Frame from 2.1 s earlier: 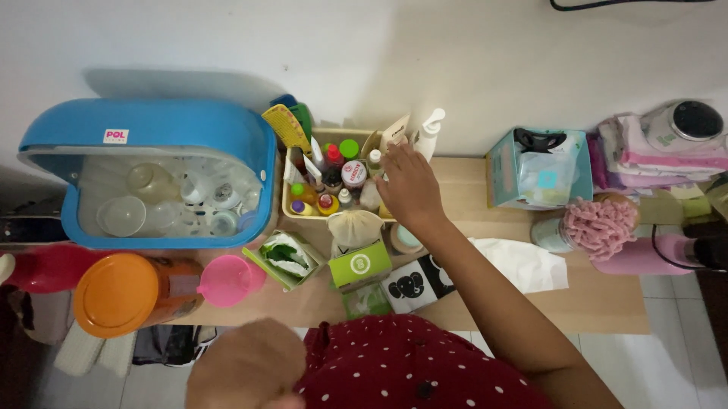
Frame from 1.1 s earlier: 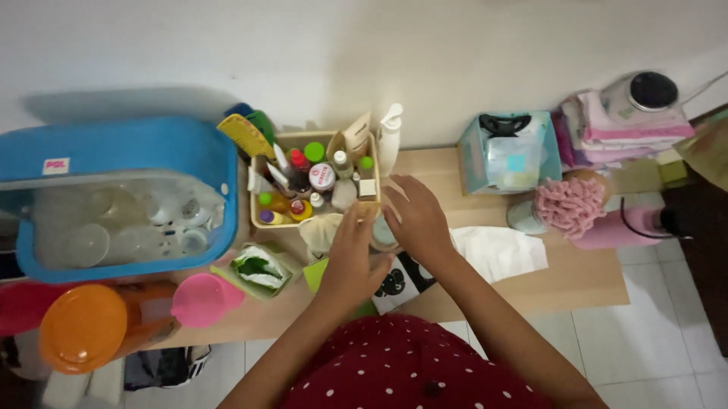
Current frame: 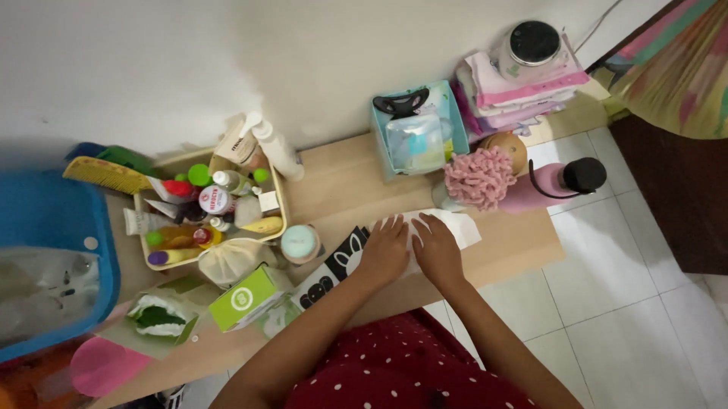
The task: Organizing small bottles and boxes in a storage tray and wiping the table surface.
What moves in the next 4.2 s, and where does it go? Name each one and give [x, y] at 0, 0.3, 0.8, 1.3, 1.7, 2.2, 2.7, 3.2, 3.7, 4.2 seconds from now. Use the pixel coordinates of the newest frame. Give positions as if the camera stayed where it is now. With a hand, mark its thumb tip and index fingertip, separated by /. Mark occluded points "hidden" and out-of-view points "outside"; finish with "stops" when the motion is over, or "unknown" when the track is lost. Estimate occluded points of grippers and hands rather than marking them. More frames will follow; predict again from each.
white wipe: [441, 231] [439, 230] [409, 214] [386, 205] [377, 204] [371, 206] [370, 205] [371, 205] [373, 203] [389, 202]
black-and-white cloth book: [332, 270] [332, 270] [332, 270] [322, 279] [317, 286] [318, 282] [315, 301] [326, 308] [362, 257] [426, 120]
left hand: [406, 250]/[405, 225] [401, 244]/[403, 226] [386, 243]/[386, 229] [364, 250]/[363, 244] [351, 254]/[350, 247] [346, 279]/[341, 268] [346, 306]/[347, 288] [336, 293]/[342, 284] [350, 248]/[356, 237] [410, 120]/[398, 114]
right hand: [415, 234]/[415, 220] [411, 246]/[410, 226] [392, 234]/[394, 209] [380, 214]/[379, 195] [370, 214]/[368, 195] [365, 216]/[360, 198] stops

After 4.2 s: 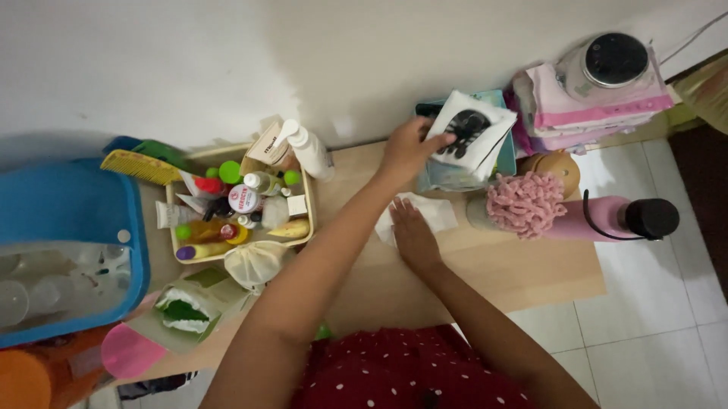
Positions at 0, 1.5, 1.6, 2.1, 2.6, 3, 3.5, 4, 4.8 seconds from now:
white wipe: [419, 214] [387, 174] [382, 164] [373, 165] [393, 224] [395, 245] [374, 178] [368, 158] [374, 170]
black-and-white cloth book: [470, 133] [470, 102] stops
left hand: [454, 135]/[440, 124] [384, 190]/[386, 176] [383, 178]/[382, 165] [377, 183]/[369, 164] [400, 253]/[392, 231] [396, 270]/[390, 246] [375, 195]/[375, 169] [370, 176]/[363, 144] [350, 175]/[338, 168]
right hand: [393, 225]/[390, 206] [377, 201]/[389, 171] [373, 187]/[389, 158] [384, 203]/[363, 160] [383, 249]/[372, 225] [390, 262]/[384, 238] [364, 206]/[361, 179] [352, 186]/[345, 160] [344, 209]/[334, 176]

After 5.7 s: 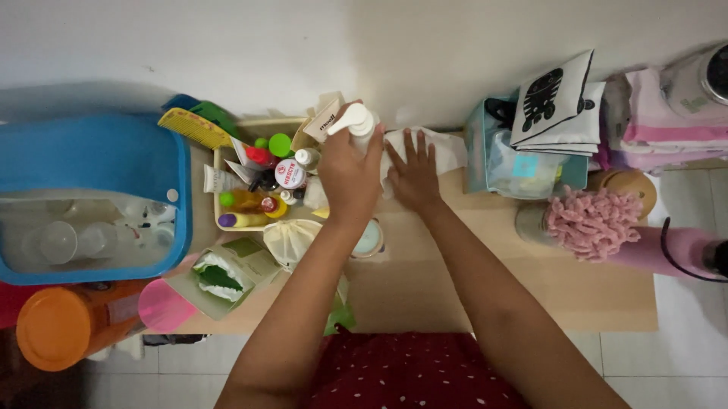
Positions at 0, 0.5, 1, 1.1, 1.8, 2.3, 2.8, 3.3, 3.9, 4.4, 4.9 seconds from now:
white wipe: [424, 153] [406, 150] [400, 175] [400, 182] [420, 243] [417, 257] [422, 264] [432, 285] [450, 323] [505, 393] [489, 367]
white pump bottle: [361, 128] [357, 142] [357, 150] [357, 151] [365, 147] [384, 147] [404, 151] [417, 166] [426, 181] [441, 194] [441, 195]
left hand: [387, 124]/[353, 105] [376, 136]/[344, 122] [379, 145]/[347, 129] [378, 147]/[348, 131] [385, 147]/[360, 136] [405, 148]/[385, 140] [422, 159]/[404, 138] [435, 180]/[420, 166] [447, 197]/[434, 180] [467, 216]/[458, 194] [463, 213]/[455, 191]
right hand: [390, 168]/[385, 142] [370, 165]/[370, 144] [374, 202]/[367, 187] [378, 207]/[368, 192] [405, 261]/[390, 243] [407, 278]/[391, 259] [405, 279]/[396, 257] [412, 292]/[410, 270] [429, 327]/[433, 305] [481, 380]/[500, 366] [466, 356]/[481, 342]

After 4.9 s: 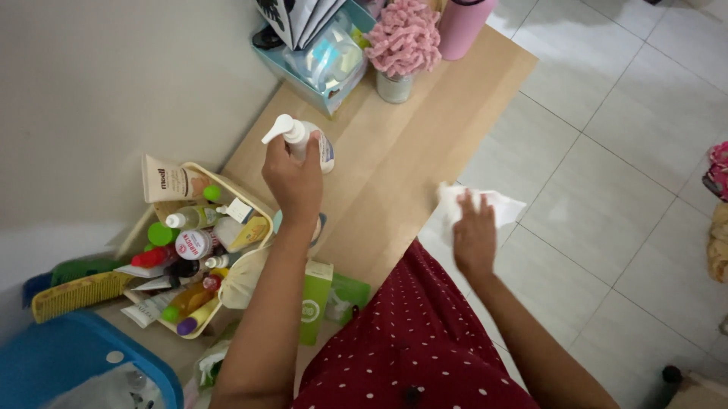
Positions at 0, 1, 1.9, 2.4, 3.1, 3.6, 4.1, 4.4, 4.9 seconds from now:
white wipe: [478, 209] [423, 177] [475, 139] [384, 191] [289, 128] [271, 133] [283, 161] [295, 165] [342, 180]
white pump bottle: [306, 142] [292, 134] [282, 136] [257, 138] [194, 142] [177, 145] [181, 148] [197, 149] [232, 147]
left hand: [312, 133]/[289, 126] [298, 123]/[276, 119] [290, 125]/[266, 123] [265, 129]/[246, 138] [205, 136]/[168, 127] [187, 141]/[150, 132] [192, 141]/[154, 137] [209, 139]/[170, 136] [245, 136]/[216, 135]
right hand: [458, 220]/[456, 201] [400, 188]/[397, 164] [467, 153]/[469, 133] [368, 213]/[354, 191] [277, 151]/[268, 125] [256, 171]/[243, 159] [279, 198]/[268, 206] [296, 197]/[286, 204] [344, 211]/[329, 215]

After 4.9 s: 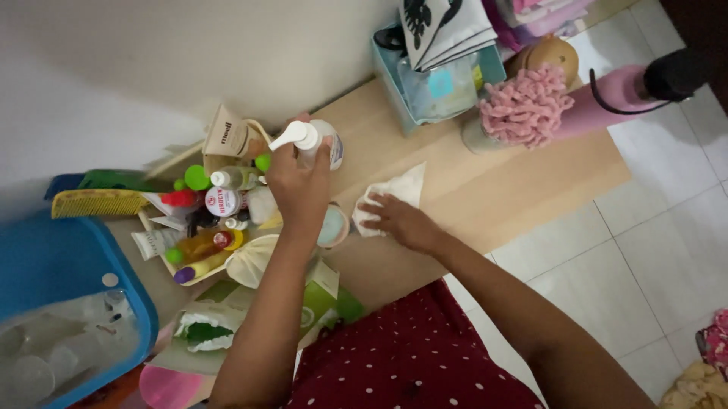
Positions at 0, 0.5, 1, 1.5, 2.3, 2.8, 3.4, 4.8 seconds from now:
white wipe: [388, 198] [426, 240] [478, 230] [545, 198] [617, 180] [670, 197] [594, 186] [544, 188]
white pump bottle: [315, 142] [332, 129] [346, 106] [356, 90] [361, 86] [355, 87] [351, 78] [359, 88]
left hand: [332, 138]/[306, 124] [353, 125]/[327, 118] [364, 101]/[343, 80] [376, 82]/[356, 59] [381, 70]/[373, 53] [377, 76]/[362, 51] [370, 70]/[352, 34] [382, 72]/[346, 59]
right hand: [377, 228]/[360, 225] [414, 268]/[394, 259] [455, 245]/[440, 231] [512, 201]/[508, 189] [588, 180]/[585, 181] [654, 196]/[664, 181] [576, 187]/[563, 187] [530, 192]/[516, 182]

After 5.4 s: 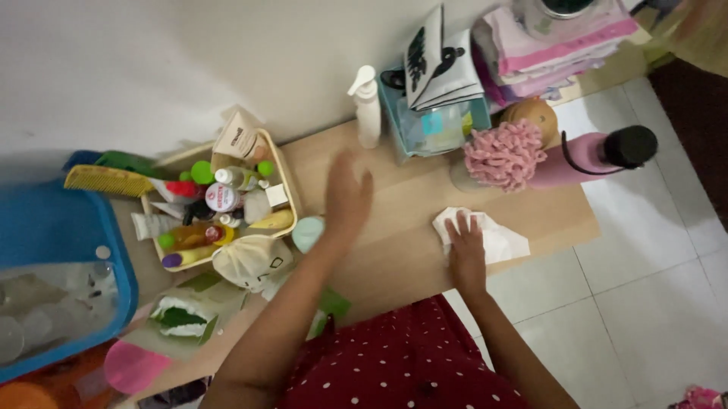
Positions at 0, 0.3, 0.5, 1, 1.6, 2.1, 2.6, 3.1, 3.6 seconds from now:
white wipe: [479, 235] [445, 225] [417, 206] [340, 156] [340, 167] [386, 199] [386, 237] [411, 269] [465, 283]
left hand: [369, 175]/[361, 153] [394, 242]/[400, 228] [383, 239]/[386, 221] [348, 231]/[345, 203] [362, 200]/[347, 173] [393, 228]/[367, 194] [405, 284]/[372, 246] [434, 292]/[401, 261] [475, 326]/[450, 275]
right hand: [454, 244]/[447, 220] [416, 239]/[415, 212] [389, 225]/[388, 195] [324, 174]/[315, 148] [333, 190]/[312, 173] [368, 227]/[359, 199] [378, 269]/[360, 245] [398, 322]/[386, 279] [454, 305]/[452, 282]

